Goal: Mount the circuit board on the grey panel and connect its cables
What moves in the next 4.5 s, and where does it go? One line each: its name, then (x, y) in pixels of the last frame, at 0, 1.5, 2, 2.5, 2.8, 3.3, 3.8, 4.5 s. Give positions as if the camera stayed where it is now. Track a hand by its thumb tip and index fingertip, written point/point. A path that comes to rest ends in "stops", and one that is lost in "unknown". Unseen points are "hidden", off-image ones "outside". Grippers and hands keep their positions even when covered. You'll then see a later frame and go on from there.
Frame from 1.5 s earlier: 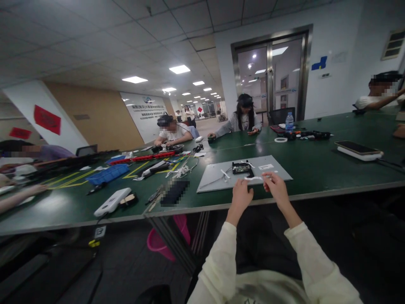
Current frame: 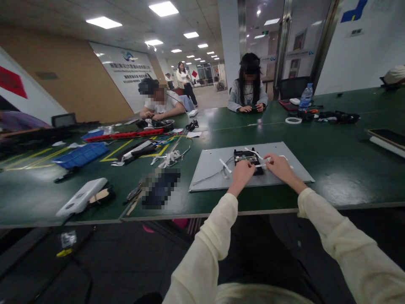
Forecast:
white tape strip: (261, 165) (256, 160) (257, 161) (256, 161) stops
left hand: (254, 166)/(254, 171) (230, 161)/(232, 158) (226, 167)/(226, 157) (223, 163)/(221, 151) (225, 165)/(221, 150) (248, 149)/(250, 146) (209, 163)/(209, 152) (168, 185)/(156, 174)
right hand: (267, 163)/(264, 160) (268, 164)/(266, 161) (267, 163)/(267, 162) (267, 164)/(266, 162) (267, 161)/(265, 159) (257, 155)/(251, 151) (261, 156)/(257, 153) (262, 157)/(259, 154)

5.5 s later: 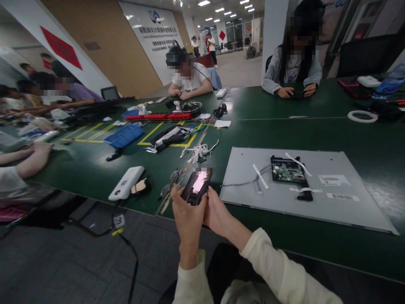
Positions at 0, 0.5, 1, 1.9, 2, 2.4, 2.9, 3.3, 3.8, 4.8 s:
black smartphone: (197, 186) (205, 183) (202, 187) (208, 187) (208, 188) (208, 189) (208, 191) (207, 189) (200, 188) (192, 186)
left hand: (204, 195)/(178, 183) (197, 191)/(197, 186) (203, 198)/(194, 191) (208, 200)/(198, 190) (207, 200)/(197, 191) (207, 202)/(197, 192) (200, 196)/(197, 193) (216, 204)/(204, 190) (205, 201)/(197, 190) (198, 194)/(178, 182)
right hand: (208, 188)/(195, 194) (214, 183)/(208, 181) unknown

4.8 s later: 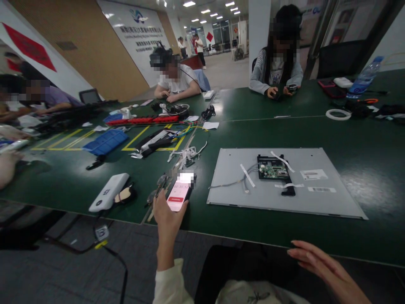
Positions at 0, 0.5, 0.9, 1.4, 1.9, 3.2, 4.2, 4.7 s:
left hand: (185, 200)/(164, 190) (243, 196)/(246, 181) (268, 163)/(264, 151) (264, 164)/(260, 152) (264, 164)/(260, 151) (240, 163)/(244, 160) stops

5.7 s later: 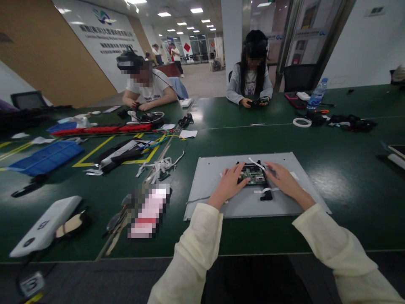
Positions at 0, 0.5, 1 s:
grey metal panel: (252, 186) (252, 184) (273, 187)
left hand: (247, 178)/(245, 162) (227, 164)/(224, 153) (226, 166)/(228, 162)
right hand: (267, 173)/(263, 162) (262, 215)/(252, 196) (274, 215)/(267, 193)

